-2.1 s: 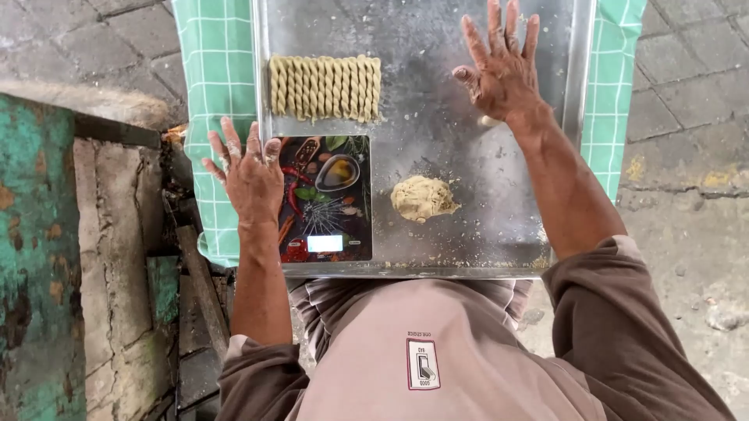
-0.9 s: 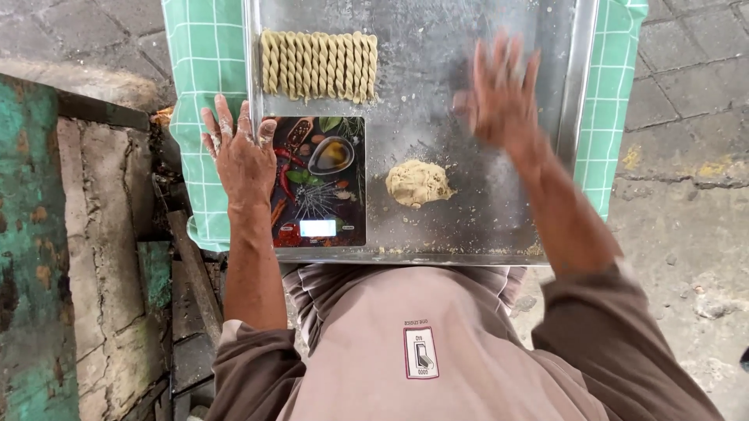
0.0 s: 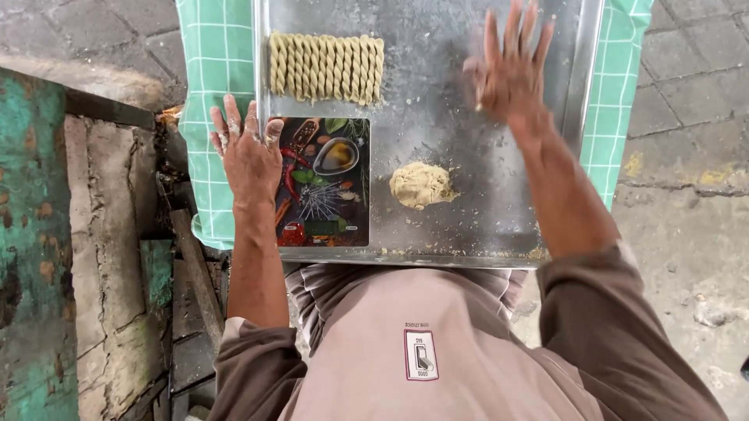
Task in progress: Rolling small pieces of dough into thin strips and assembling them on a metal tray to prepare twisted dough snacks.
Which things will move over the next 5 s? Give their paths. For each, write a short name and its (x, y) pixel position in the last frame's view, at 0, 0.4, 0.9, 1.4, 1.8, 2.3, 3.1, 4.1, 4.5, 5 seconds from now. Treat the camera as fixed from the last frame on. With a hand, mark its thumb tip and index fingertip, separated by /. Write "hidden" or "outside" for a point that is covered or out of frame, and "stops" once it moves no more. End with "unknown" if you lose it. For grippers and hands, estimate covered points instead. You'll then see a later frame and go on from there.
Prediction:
small dough strip: (496, 106) (495, 159) (496, 121) (498, 138) (498, 119) (497, 136) hidden (499, 123) (500, 125) (499, 111)
right hand: (467, 63)/(493, 8) (468, 172)/(487, 133) (466, 70)/(492, 20) (469, 104)/(493, 59) (458, 76)/(478, 27) (458, 100)/(484, 55) (458, 137)/(476, 94) (460, 81)/(490, 31) (457, 103)/(471, 60) (454, 69)/(471, 18)

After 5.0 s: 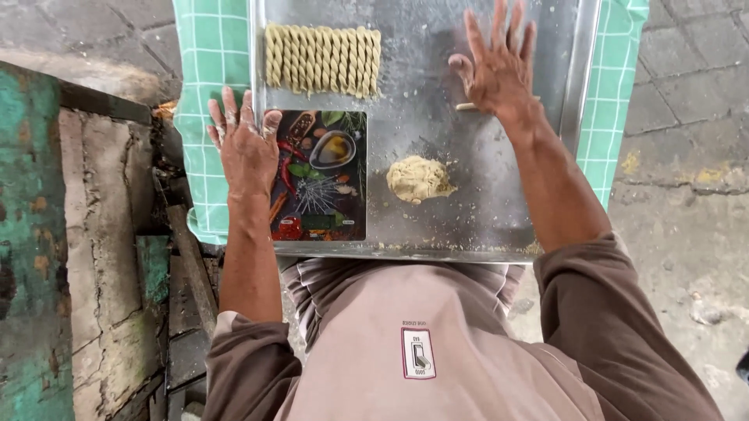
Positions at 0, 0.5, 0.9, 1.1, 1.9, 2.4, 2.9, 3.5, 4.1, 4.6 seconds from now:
small dough strip: (497, 103) (506, 127) (497, 97) (496, 100) (487, 86) (484, 124) (484, 113) (484, 101) (492, 121) (493, 108)
right hand: (453, 59)/(469, 9) (439, 143)/(445, 97) (464, 41)/(466, 6) (484, 111)/(483, 82) (467, 37)/outside (460, 124)/(470, 75) unknown

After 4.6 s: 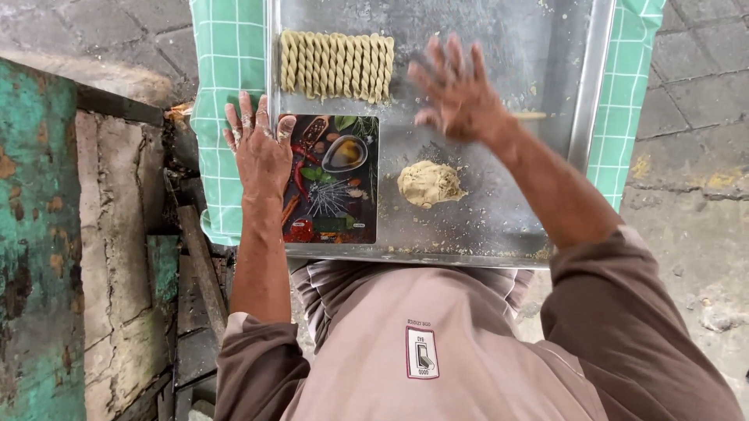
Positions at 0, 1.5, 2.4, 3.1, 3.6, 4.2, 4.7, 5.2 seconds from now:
small dough strip: (503, 116) (494, 102) (493, 102) (493, 78) (498, 109) (501, 90) (493, 123) (492, 123)
right hand: (417, 111)/(411, 62) (536, 129)/(525, 125) (508, 92)/(519, 53) (438, 30)/(446, 5) (422, 104)/(431, 57) (448, 64)/(449, 18) (544, 84)/(561, 42) (534, 131)/(534, 122)

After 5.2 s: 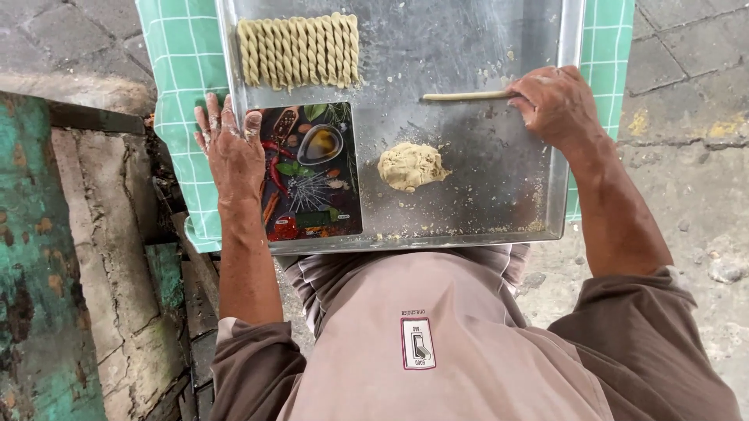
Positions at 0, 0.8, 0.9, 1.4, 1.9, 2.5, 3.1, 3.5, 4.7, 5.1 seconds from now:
small dough strip: (470, 96) (465, 96) (465, 96) (465, 91) (464, 78) (464, 80) (465, 82) (463, 57) hidden (465, 52)
right hand: (514, 100)/(513, 91) (448, 166)/(441, 159) (437, 168)/(435, 159) (447, 68)/(456, 16) (436, 47)/outside unknown

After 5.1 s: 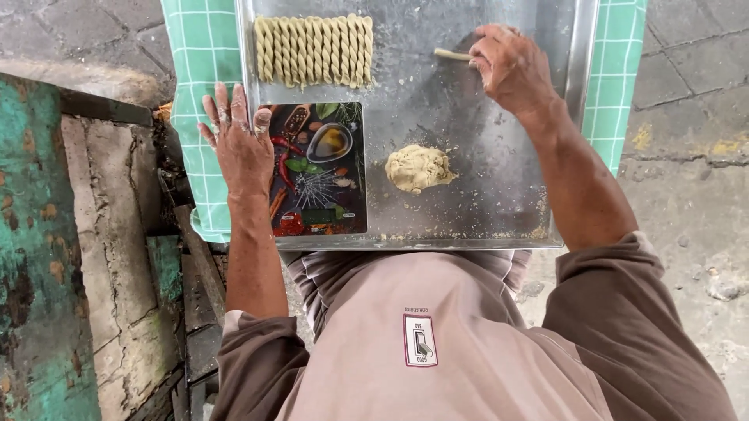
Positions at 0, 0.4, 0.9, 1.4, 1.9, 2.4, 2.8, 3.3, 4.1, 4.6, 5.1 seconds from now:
small dough strip: (477, 57) (477, 66) (450, 148) (436, 166) (427, 170) (424, 169) (428, 170) (426, 183) (425, 177) stops
left hand: (265, 113)/(239, 87) (324, 141)/(334, 128) (428, 175)/(438, 160) (419, 180)/(421, 163) (411, 178)/(420, 163) (417, 180)/(412, 166) (419, 180)/(415, 168) (413, 180)/(412, 171) (412, 176)/(409, 167) (400, 174)/(398, 166) (401, 176)/(398, 169)
right hand: (475, 57)/(478, 60) (491, 63)/(475, 57) (467, 139)/(455, 125) (443, 162)/(439, 150) (432, 168)/(429, 157) (437, 183)/(430, 165) (447, 173)/(443, 172) (439, 175)/(441, 166) (447, 174)/(447, 176) (443, 187)/(443, 170) (446, 179)/(446, 167)

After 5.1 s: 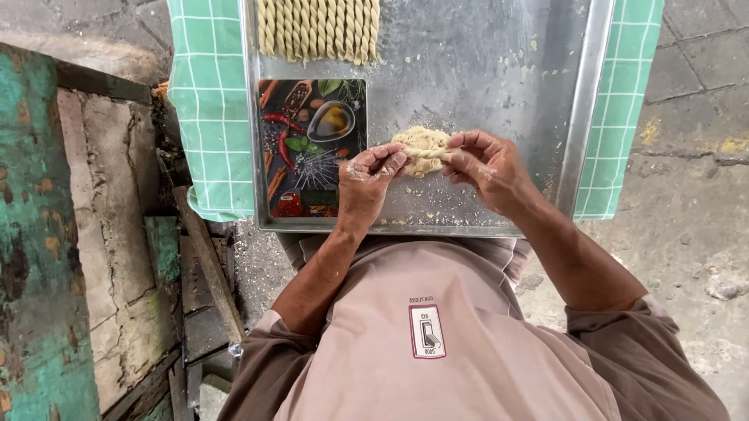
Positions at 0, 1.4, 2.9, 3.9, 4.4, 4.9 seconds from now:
small dough strip: (426, 153) (422, 90) (380, 10) (377, 19) stops
left hand: (402, 154)/(399, 147) (396, 121)/(397, 110) (376, 68)/(379, 49) (378, 103)/(363, 81) (387, 159)/(383, 148) (420, 171)/(423, 163)
right hand: (448, 158)/(448, 147) (452, 68)/(444, 69) outside (408, 81)/(381, 66) (426, 117)/(421, 112) (436, 150)/(434, 141)

